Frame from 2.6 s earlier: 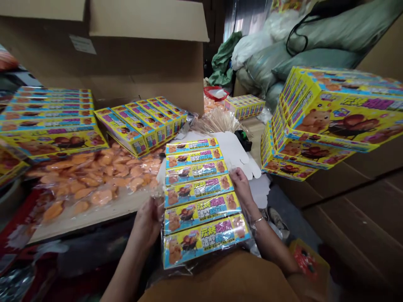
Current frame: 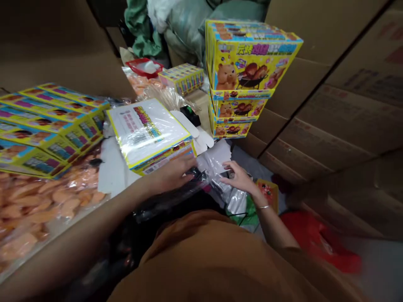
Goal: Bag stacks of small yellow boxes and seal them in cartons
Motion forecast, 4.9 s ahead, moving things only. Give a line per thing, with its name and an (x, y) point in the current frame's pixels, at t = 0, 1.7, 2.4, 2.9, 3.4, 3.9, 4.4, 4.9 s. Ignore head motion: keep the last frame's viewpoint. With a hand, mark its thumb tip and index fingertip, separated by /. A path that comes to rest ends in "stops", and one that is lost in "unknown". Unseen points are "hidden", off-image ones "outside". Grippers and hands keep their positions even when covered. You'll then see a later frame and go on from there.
plastic-bagged bundle of five yellow boxes: (151, 136) (151, 136) (149, 137) (140, 133) stops
left hand: (191, 176)/(197, 171) (179, 214)/(182, 188) (170, 200)/(172, 204) (139, 174)/(143, 176) (133, 167)/(136, 171) (133, 163)/(133, 168) (127, 161)/(129, 163) (147, 155)/(145, 160)
right hand: (219, 181)/(220, 171) (250, 168)/(254, 177) (152, 154)/(136, 148) (147, 162)/(137, 156) (157, 180)/(152, 169) (137, 182)/(143, 160) (151, 156)/(154, 159) (163, 187)/(159, 166)

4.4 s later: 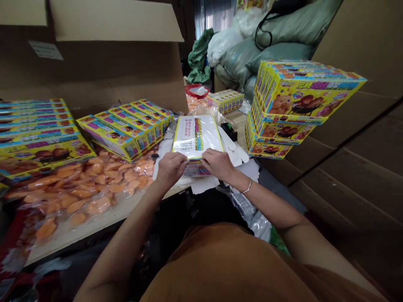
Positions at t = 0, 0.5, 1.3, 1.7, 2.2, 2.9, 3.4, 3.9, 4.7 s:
left hand: (186, 158)/(186, 161) (200, 157)/(196, 161) (206, 163)/(215, 146) (216, 163)/(215, 162) (218, 157)/(220, 140) (209, 174)/(207, 155) (166, 184)/(167, 184) (165, 172)/(170, 171) (178, 158)/(177, 161)
right hand: (203, 158)/(204, 161) (208, 186)/(209, 168) (221, 178)/(220, 181) (230, 177)/(226, 179) (217, 151)/(215, 154) (208, 142)/(211, 128) (186, 173)/(172, 159) (179, 171)/(170, 163) (176, 161)/(177, 152)

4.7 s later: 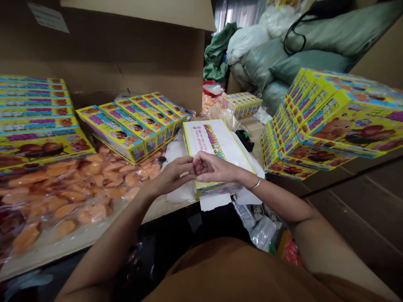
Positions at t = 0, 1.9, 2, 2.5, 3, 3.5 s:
plastic-bagged bundle of five yellow boxes: (217, 154) (207, 167) (202, 166) (203, 169) (199, 170) (218, 129)
right hand: (195, 182)/(196, 170) (172, 188)/(177, 164) (172, 186)/(178, 172) (252, 155)/(239, 153) (265, 156)/(253, 151) (253, 133)/(243, 133)

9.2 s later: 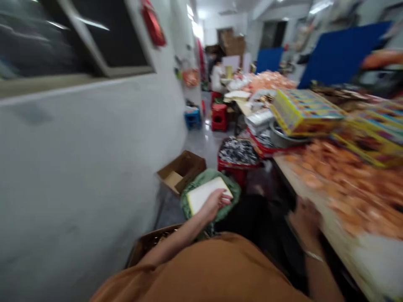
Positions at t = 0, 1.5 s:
left hand: (224, 190)/(226, 191) (262, 182)/(261, 183)

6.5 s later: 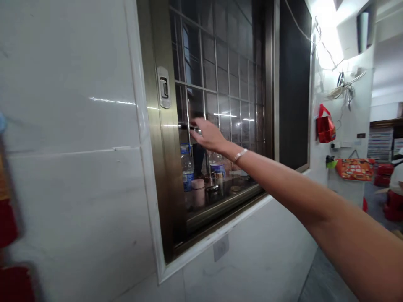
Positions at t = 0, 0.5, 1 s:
metal-framed sliding window pane: (214, 117) (208, 129) (234, 135)
right hand: (190, 130)/(189, 125) (165, 86)/(172, 81) (203, 99)/(204, 96)

